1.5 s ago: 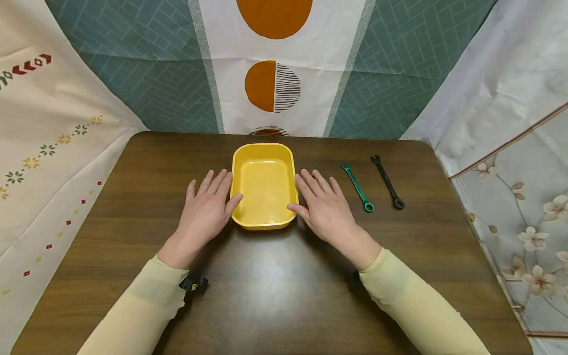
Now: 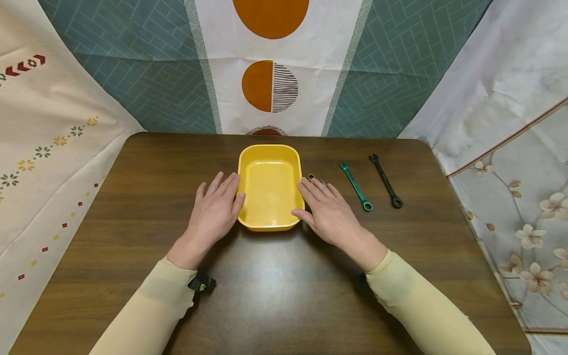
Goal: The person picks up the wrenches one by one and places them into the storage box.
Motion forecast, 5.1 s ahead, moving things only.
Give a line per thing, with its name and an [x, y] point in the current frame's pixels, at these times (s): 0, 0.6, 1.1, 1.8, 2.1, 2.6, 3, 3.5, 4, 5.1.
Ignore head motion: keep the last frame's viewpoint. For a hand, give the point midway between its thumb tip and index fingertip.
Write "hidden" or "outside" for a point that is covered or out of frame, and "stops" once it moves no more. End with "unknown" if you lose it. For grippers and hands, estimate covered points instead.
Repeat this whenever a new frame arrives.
right hand: [294, 198] [297, 201] [299, 202] [300, 200] [306, 192] [317, 188] [319, 190] [321, 196] [318, 199] [318, 203]

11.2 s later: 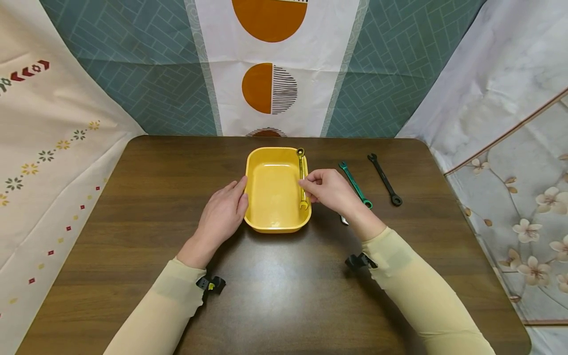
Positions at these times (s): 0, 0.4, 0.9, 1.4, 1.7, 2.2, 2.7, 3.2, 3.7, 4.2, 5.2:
gold ratchet wrench: [303, 178] [301, 179] [295, 179] [289, 181] [284, 182] [279, 184] [275, 184] [271, 184] [266, 185] [262, 187] [260, 194]
right hand: [300, 187] [298, 188] [293, 189] [287, 191] [282, 192] [277, 193] [273, 193] [269, 194] [264, 194] [259, 195] [258, 201]

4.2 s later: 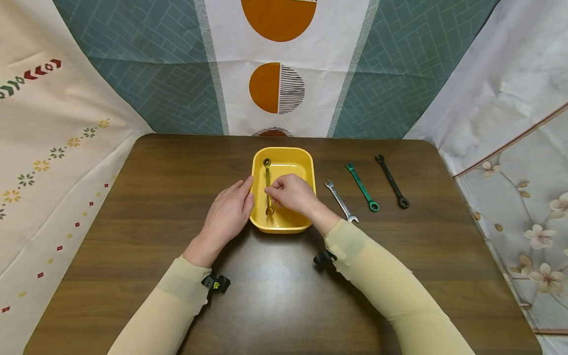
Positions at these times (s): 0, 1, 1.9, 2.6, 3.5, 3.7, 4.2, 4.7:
right hand: [265, 195] [264, 201] [265, 204] [265, 203] [262, 198] [263, 196] [267, 195] [281, 188]

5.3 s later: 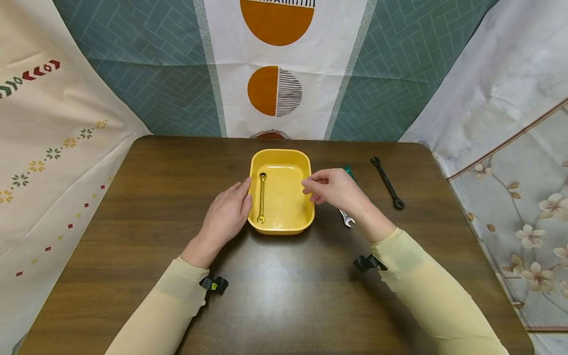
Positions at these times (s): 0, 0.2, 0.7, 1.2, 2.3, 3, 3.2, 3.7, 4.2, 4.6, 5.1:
right hand: [300, 185] [309, 187] [321, 191] [335, 198] [343, 212] [342, 214] [342, 214] [343, 215] [341, 215] [341, 211] [342, 209]

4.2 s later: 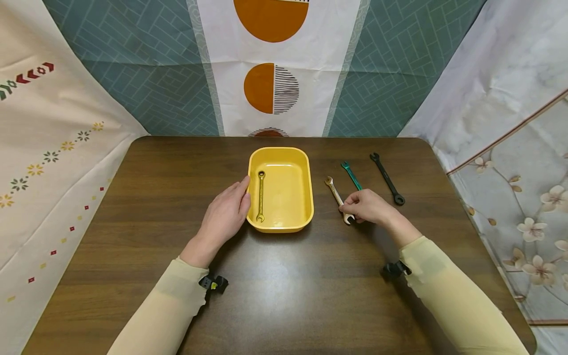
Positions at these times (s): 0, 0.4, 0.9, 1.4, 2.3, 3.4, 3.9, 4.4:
silver open-end wrench: [339, 200] [339, 198] [341, 197] [341, 190] [334, 183] [327, 181] [324, 181] [320, 180]
right hand: [340, 212] [339, 209] [341, 206] [340, 199] [332, 193] [326, 192] [323, 191] [319, 191]

